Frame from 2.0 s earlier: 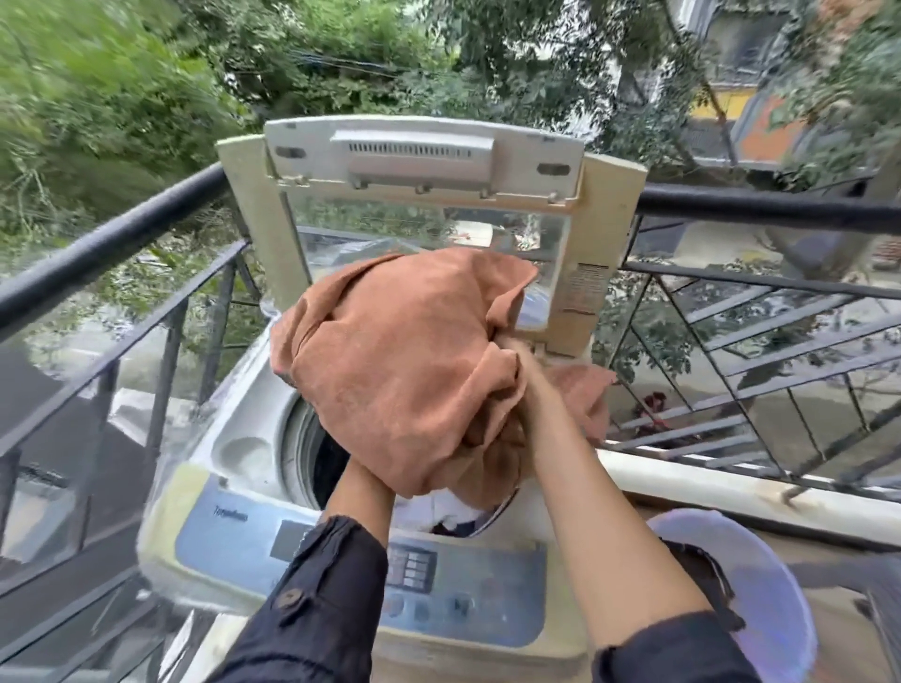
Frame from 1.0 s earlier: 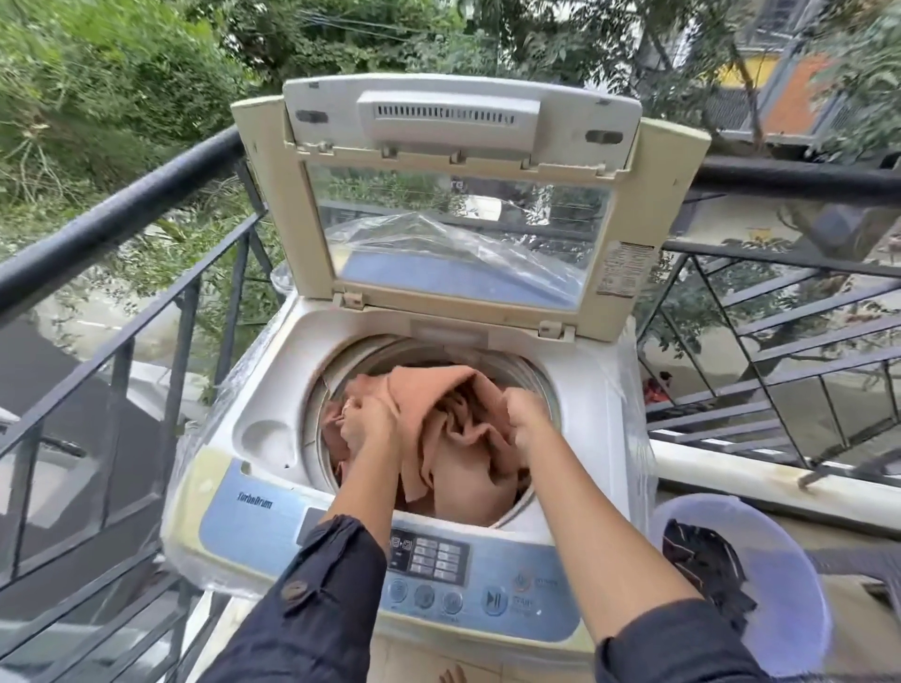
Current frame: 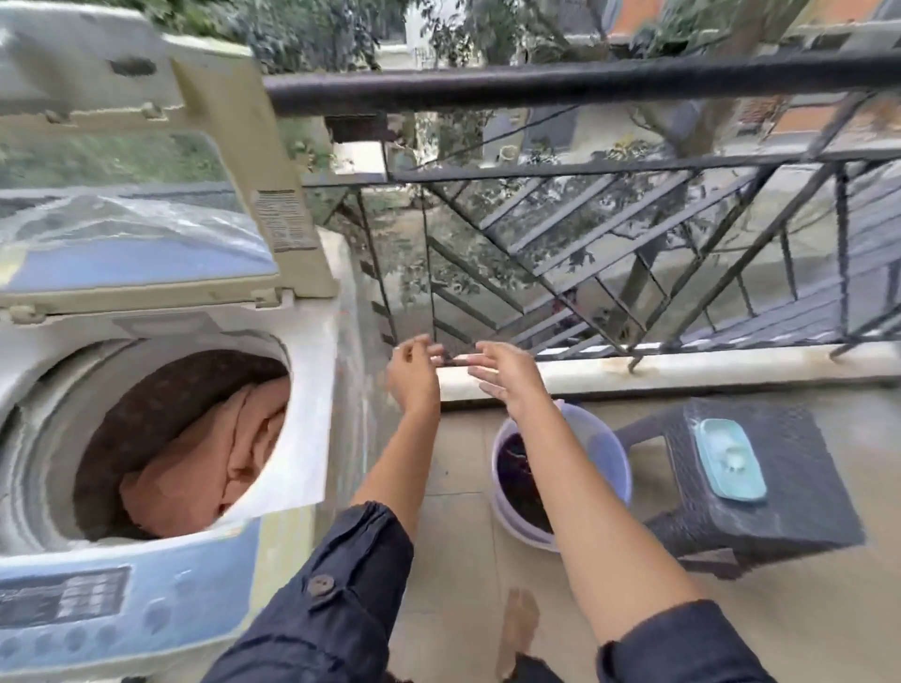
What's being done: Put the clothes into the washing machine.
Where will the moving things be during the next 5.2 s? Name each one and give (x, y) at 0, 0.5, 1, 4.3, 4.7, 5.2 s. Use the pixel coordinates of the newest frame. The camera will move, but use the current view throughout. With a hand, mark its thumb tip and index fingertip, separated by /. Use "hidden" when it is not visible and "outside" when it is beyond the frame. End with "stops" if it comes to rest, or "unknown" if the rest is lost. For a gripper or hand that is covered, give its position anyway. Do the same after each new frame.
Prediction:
black shirt with white print: (521, 479) (521, 479) (548, 473) (302, 336) (212, 384) (226, 463)
left hand: (419, 350)/(433, 340) (530, 395)/(532, 394) (517, 438)/(515, 444) (211, 302)/(236, 310) (82, 363)/(140, 377) (84, 384)/(127, 379)
right hand: (485, 352)/(471, 346) (593, 401)/(582, 400) (544, 446)/(539, 447) (328, 283)/(306, 306) (209, 331)/(183, 342) (196, 380)/(201, 378)

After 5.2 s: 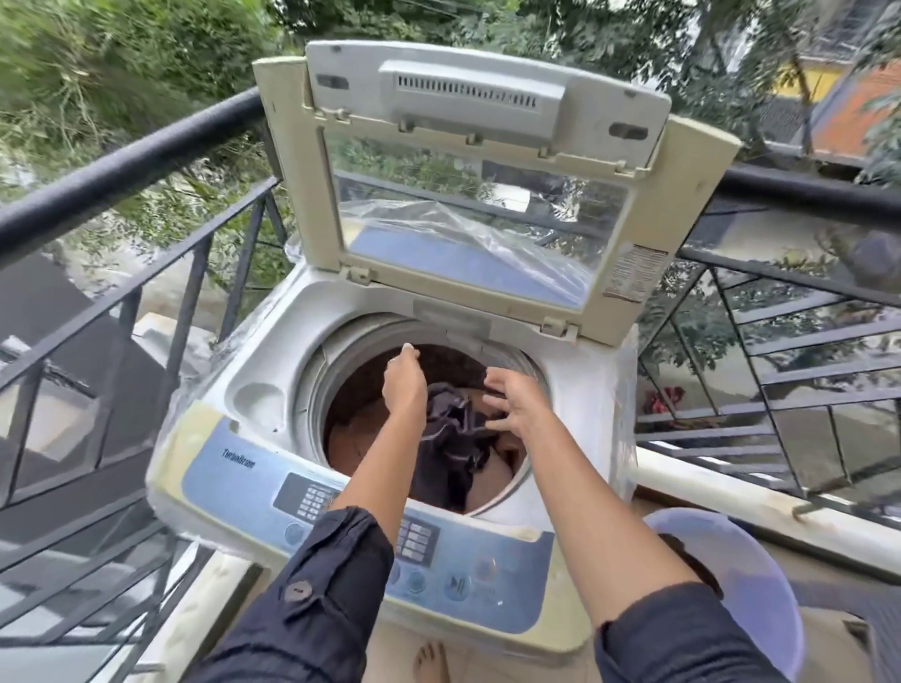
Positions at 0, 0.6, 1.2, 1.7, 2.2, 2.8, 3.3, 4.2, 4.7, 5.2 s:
plain dark garment: hidden hidden (695, 597) (695, 597) (670, 596) (703, 591) (773, 580) (837, 502) (688, 429) (544, 358)
left hand: (405, 350)/(423, 355) (595, 374)/(616, 370) (792, 464)/(790, 468) (726, 520)/(717, 512) (654, 545)/(640, 542) (698, 550)/(711, 557) (730, 514)/(734, 542) (821, 446)/(811, 453) unknown
right hand: (486, 379)/(478, 376) (667, 382)/(660, 377) (872, 494)/(859, 489) (788, 561)/(786, 558) (675, 566)/(685, 575) (733, 577)/(741, 587) (867, 567)/(855, 567) outside unknown

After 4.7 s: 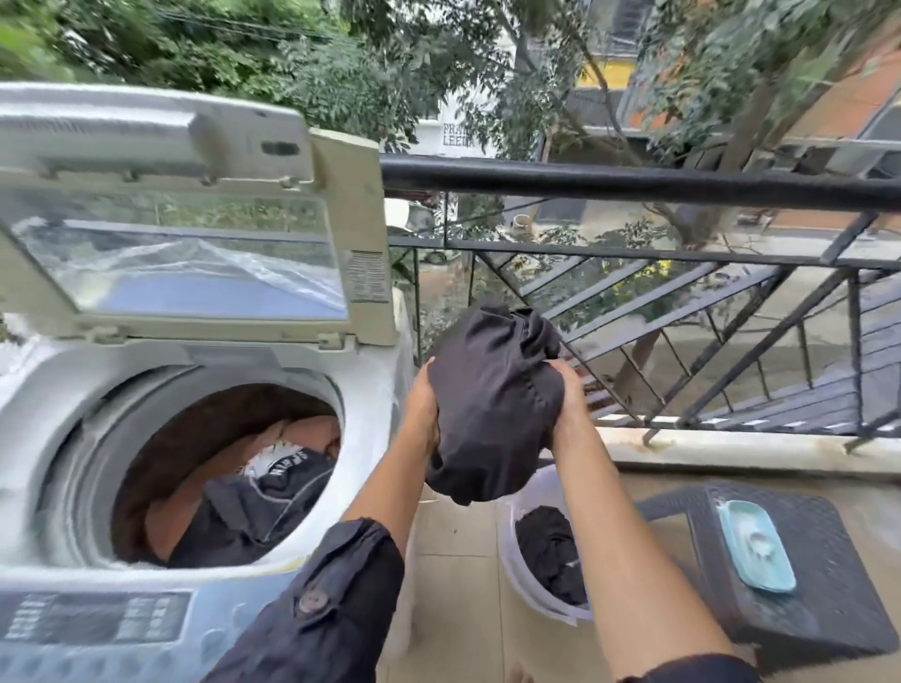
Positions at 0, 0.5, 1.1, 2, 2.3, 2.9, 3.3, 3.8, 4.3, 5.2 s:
plain dark garment: (469, 406) (294, 376) (188, 424) (234, 493) stops
dark garment with white patch: (550, 553) (550, 553) (550, 553) (550, 553) (550, 553) (550, 553) (550, 553) (553, 553) (551, 555) (620, 489)

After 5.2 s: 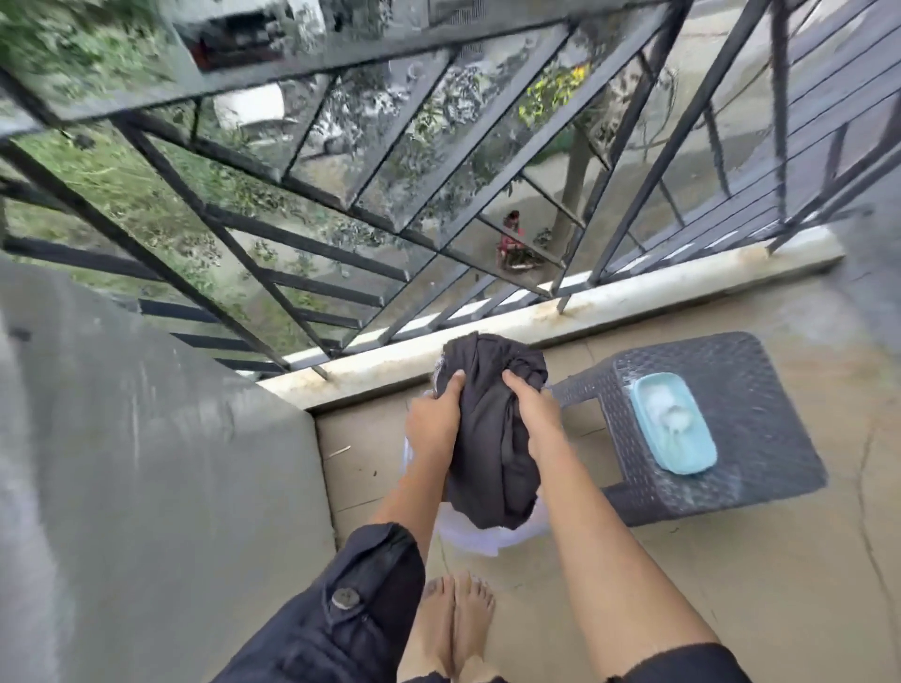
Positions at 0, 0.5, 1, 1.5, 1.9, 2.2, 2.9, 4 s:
dark garment with white patch: (491, 430) (411, 405) outside outside outside outside outside outside
left hand: (461, 369)/(455, 401) (333, 290)/(340, 347) outside unknown
right hand: (496, 366)/(512, 380) (409, 281)/(443, 308) outside outside outside outside outside outside

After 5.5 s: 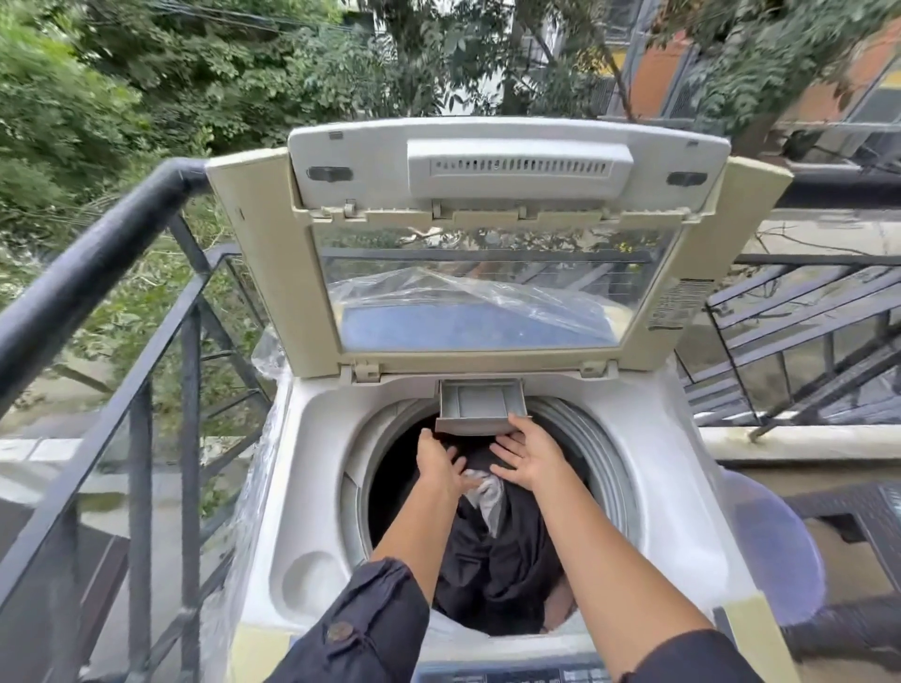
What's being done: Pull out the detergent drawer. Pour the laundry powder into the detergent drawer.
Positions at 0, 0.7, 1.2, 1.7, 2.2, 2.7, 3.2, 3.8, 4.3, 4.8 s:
left hand: (435, 426)/(446, 439) (554, 428)/(566, 422) (789, 473)/(793, 476) outside outside outside outside outside outside outside
right hand: (501, 418)/(501, 431) (606, 442)/(597, 442) (827, 496)/(815, 487) outside outside outside outside outside outside outside

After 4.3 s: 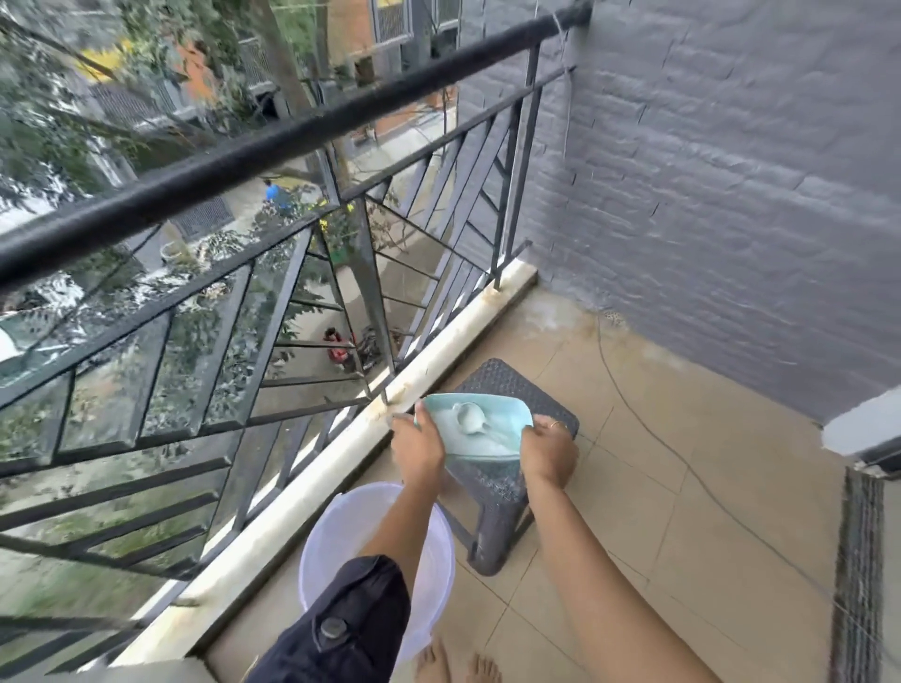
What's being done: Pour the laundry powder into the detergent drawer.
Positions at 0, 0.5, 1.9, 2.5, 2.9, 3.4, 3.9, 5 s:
light blue laundry powder tray: (476, 427) (453, 500) outside outside outside outside outside outside
small mint plastic scoop: (477, 423) (465, 489) outside hidden outside outside outside outside
left hand: (416, 401)/(412, 420) (386, 480)/(384, 493) unknown
right hand: (535, 432)/(532, 419) (506, 496)/(491, 472) outside unknown

